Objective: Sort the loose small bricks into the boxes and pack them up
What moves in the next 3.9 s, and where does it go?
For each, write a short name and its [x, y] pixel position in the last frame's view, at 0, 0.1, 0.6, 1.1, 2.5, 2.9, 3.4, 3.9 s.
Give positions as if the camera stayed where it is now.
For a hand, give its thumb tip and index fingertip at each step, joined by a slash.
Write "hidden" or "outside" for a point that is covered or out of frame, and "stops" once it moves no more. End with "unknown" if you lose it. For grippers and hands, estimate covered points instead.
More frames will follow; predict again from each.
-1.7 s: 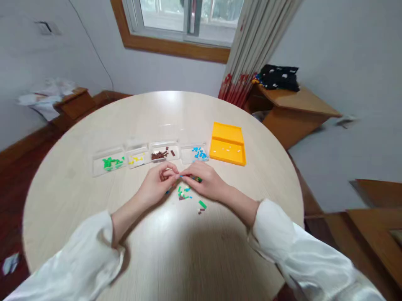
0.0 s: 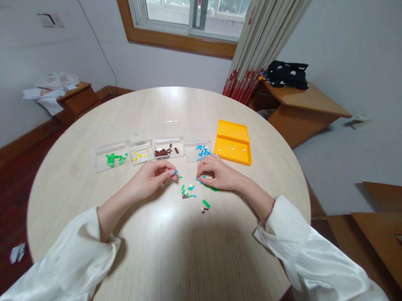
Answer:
wide blue brick: [175, 173] [176, 174] [176, 171] [175, 169] [182, 181] [188, 172] [201, 149] hidden
small blue brick: [197, 179] [197, 179] [197, 168] [197, 164] hidden hidden hidden hidden
left hand: [179, 171]/[177, 176] [180, 170]/[179, 173] [181, 175]/[181, 171] [180, 173]/[179, 168] [188, 177]/[173, 194] [186, 173]/[170, 193] [184, 169]/[175, 185] [183, 169]/[175, 183]
right hand: [199, 179]/[198, 181] [198, 178]/[198, 181] [199, 167]/[198, 170] [197, 164]/[197, 165] [183, 184]/[180, 182] [186, 174]/[189, 179] [206, 147]/[198, 151] [203, 179]/[202, 179]

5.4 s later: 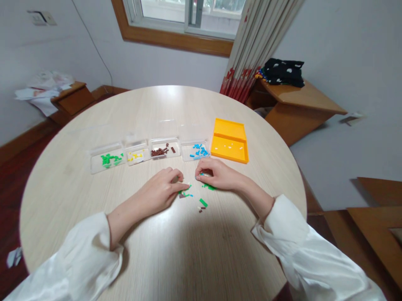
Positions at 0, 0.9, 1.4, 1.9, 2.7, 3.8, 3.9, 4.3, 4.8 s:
small blue brick: hidden [197, 165] [198, 161] [202, 148] hidden hidden hidden hidden hidden
small blue brick: hidden [176, 182] [177, 181] [178, 179] [179, 173] [204, 148] hidden hidden hidden
left hand: [180, 187]/[190, 189] [175, 179]/[176, 183] [175, 180]/[177, 183] [177, 181]/[177, 184] [176, 175]/[176, 177] [181, 179]/[181, 180] stops
right hand: [197, 177]/[197, 180] [195, 165]/[196, 165] [196, 166]/[197, 159] [203, 152]/[202, 149] [182, 177]/[178, 175] [203, 145]/[201, 150] [204, 145]/[199, 149] [200, 175]/[203, 176] [199, 174]/[201, 176]

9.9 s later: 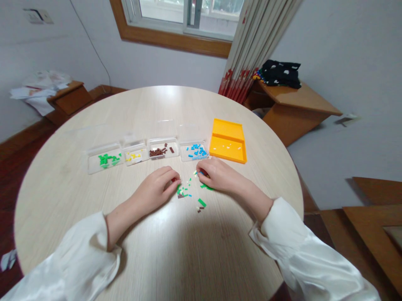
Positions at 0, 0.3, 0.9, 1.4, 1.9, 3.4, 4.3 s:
stacked blue brick piece: [196, 173] [194, 172] [189, 171] [182, 174] [180, 174] [181, 176] [183, 177]
left hand: [179, 181]/[179, 185] [179, 181]/[178, 185] [181, 177]/[183, 182] [182, 177]/[184, 178] [180, 176]/[179, 179] [178, 176]/[180, 179] [180, 181]/[184, 181]
right hand: [200, 173]/[198, 176] [199, 172]/[199, 176] [191, 171]/[189, 174] [185, 177]/[178, 176] [189, 171]/[181, 172] [185, 179]/[185, 181] [185, 179]/[184, 181]

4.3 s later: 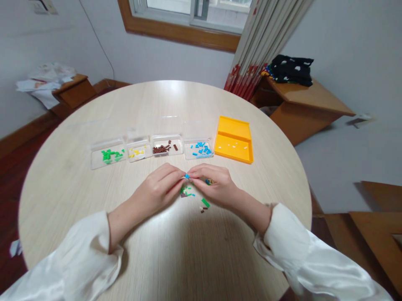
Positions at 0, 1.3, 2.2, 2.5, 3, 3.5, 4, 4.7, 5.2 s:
stacked blue brick piece: [187, 176] [186, 176] [185, 178] [183, 174] [183, 173] [185, 173] [189, 173] [193, 164] [203, 148]
right hand: [190, 179]/[188, 181] [190, 180]/[184, 181] [190, 181]/[182, 180] [197, 164]/[193, 163] [208, 147]/[204, 139] [187, 176]/[182, 174] [190, 175]/[188, 177] [196, 166]/[190, 168] [204, 152]/[199, 147]

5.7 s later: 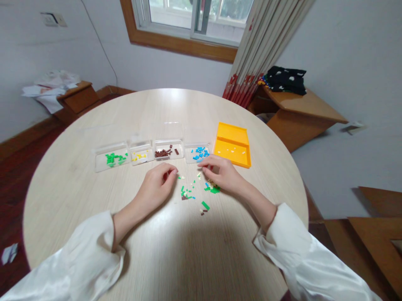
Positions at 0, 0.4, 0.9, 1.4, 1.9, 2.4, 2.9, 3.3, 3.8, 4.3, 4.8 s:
tiny white brick: [199, 175] [199, 175] [198, 171] [215, 146] [237, 140] hidden hidden hidden hidden hidden hidden
left hand: [177, 171]/[177, 176] [178, 176]/[184, 176] [179, 181]/[183, 181] [178, 180]/[181, 183] [178, 179]/[180, 183] [179, 178]/[180, 179] [180, 177]/[182, 177] [180, 177]/[182, 176] [109, 142]/[112, 148] [108, 146]/[101, 158] [109, 145]/[102, 158]
right hand: [203, 168]/[196, 169] [202, 174]/[196, 177] [201, 170]/[198, 172] [220, 150]/[213, 149] [239, 142]/[233, 140] [213, 159]/[206, 163] [197, 172]/[190, 175] [189, 180]/[182, 178] [189, 183]/[180, 181] [188, 186]/[180, 189] [187, 188]/[182, 192]

